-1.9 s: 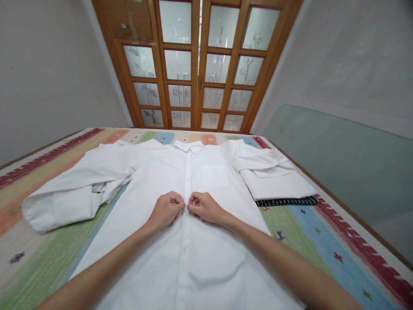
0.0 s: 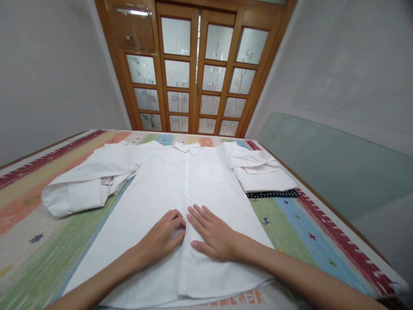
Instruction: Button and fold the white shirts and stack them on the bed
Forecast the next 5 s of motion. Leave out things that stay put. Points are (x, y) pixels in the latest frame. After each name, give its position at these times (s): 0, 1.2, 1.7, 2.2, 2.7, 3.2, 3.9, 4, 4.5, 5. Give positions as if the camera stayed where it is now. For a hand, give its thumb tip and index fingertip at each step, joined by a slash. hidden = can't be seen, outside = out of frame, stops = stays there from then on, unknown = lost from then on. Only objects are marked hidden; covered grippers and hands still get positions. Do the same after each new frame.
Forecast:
left hand: (184, 232)/(187, 233) (184, 236)/(184, 240) (187, 233)/(184, 239) (191, 232)/(185, 238) (190, 237)/(184, 238) (184, 240)/(183, 236) (187, 232)/(183, 237) (186, 232)/(183, 237) (182, 235)/(180, 234) (181, 243)/(180, 240)
right hand: (194, 246)/(187, 217) (195, 236)/(190, 236) (192, 232)/(191, 237) (189, 237)/(189, 237) (191, 234)/(188, 236) (191, 236)/(189, 238) (191, 237)/(190, 238) (191, 236)/(189, 239) (189, 235)/(186, 235) (188, 236)/(191, 237)

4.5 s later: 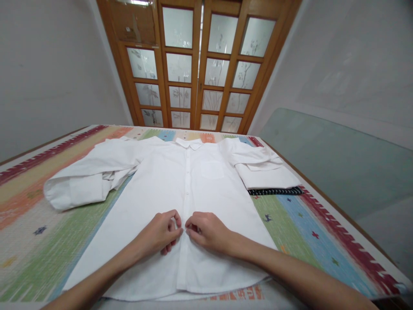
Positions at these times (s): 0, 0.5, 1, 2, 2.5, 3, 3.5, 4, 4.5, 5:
left hand: (182, 231)/(180, 229) (181, 239)/(180, 235) (180, 233)/(181, 232) (191, 183)/(192, 174) (186, 183)/(190, 175) (162, 178)/(160, 169) (180, 162)/(177, 157) (187, 165)/(184, 159) (179, 166)/(172, 160) (178, 163)/(176, 163)
right hand: (189, 231)/(186, 231) (188, 232)/(191, 232) (187, 233)/(188, 230) (187, 241)/(189, 235) (196, 201)/(194, 184) (210, 191)/(214, 177) (193, 173)/(195, 165) (198, 161)/(202, 155) (205, 154)/(212, 150) (206, 155)/(213, 150)

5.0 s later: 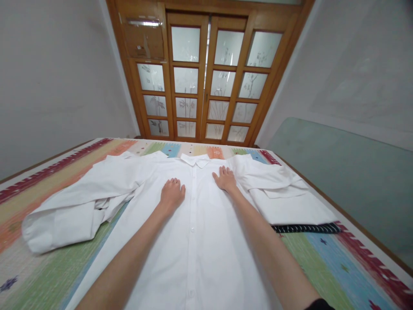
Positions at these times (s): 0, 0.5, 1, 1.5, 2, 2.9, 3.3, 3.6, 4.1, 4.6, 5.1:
left hand: (183, 186)/(181, 184) (182, 178)/(180, 178) (187, 174)/(186, 168) (186, 177)/(184, 170) (187, 194)/(183, 184) (182, 190)/(185, 194) (182, 192)/(185, 196) (175, 194)/(183, 197) (185, 191)/(185, 193) stops

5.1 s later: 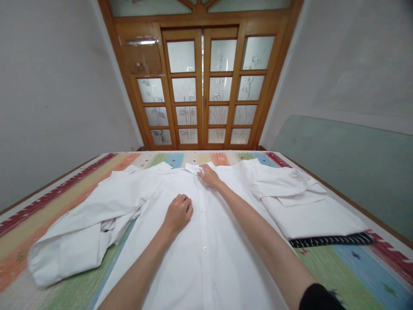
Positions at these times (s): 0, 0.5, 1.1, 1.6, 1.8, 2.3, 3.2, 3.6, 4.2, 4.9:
left hand: (190, 203)/(192, 206) (190, 203)/(192, 207) (189, 203)/(193, 202) (190, 205)/(194, 198) (193, 205)/(192, 195) (197, 210)/(191, 193) (196, 212)/(193, 198) unknown
right hand: (199, 174)/(199, 168) (195, 172)/(195, 165) (196, 169)/(197, 166) (197, 169)/(198, 165) (197, 167)/(199, 161) (204, 197)/(207, 185) (222, 211)/(222, 205) (221, 189)/(224, 192) (218, 195)/(222, 191) (239, 276)/(229, 238)

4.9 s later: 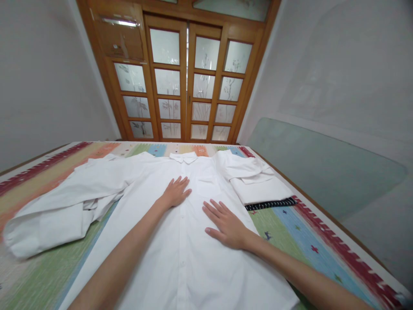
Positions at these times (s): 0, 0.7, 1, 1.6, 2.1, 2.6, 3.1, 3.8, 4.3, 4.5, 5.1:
left hand: (190, 190)/(190, 181) (195, 212)/(195, 193) (203, 238)/(204, 206) (204, 249)/(209, 217) (204, 246)/(210, 218) unknown
right hand: (208, 231)/(203, 208) outside/(223, 293) (230, 268)/(217, 263) (197, 185)/(203, 177) (189, 190)/(185, 184) (182, 185)/(184, 176) (180, 179)/(183, 171) (196, 180)/(199, 171) (198, 185)/(199, 176) (200, 189)/(201, 179) (202, 193)/(207, 181)

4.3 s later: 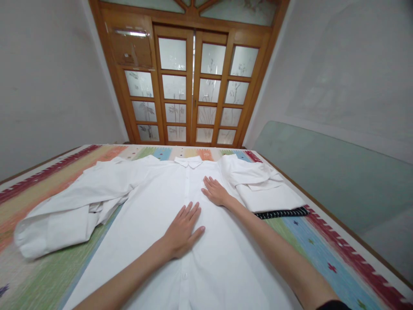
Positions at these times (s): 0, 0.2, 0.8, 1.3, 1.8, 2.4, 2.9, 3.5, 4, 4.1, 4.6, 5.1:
left hand: (204, 229)/(203, 210) (201, 210)/(197, 196) (195, 192)/(195, 184) (188, 191)/(188, 182) (188, 191)/(184, 182) (188, 192)/(183, 182) (184, 187)/(177, 176) (185, 185)/(177, 173) (179, 185)/(173, 172) (176, 182)/(168, 171) (189, 180)/(185, 182) (167, 176)/(167, 176)
right hand: (203, 190)/(203, 180) (204, 194)/(205, 183) (206, 199)/(212, 186) (213, 195)/(214, 195) (252, 181)/(253, 178) (252, 163)/(265, 149) (204, 187)/(189, 172) (202, 200)/(188, 188) (196, 202)/(188, 192) (196, 202)/(187, 193) (197, 207)/(186, 201) (196, 209)/(188, 197)

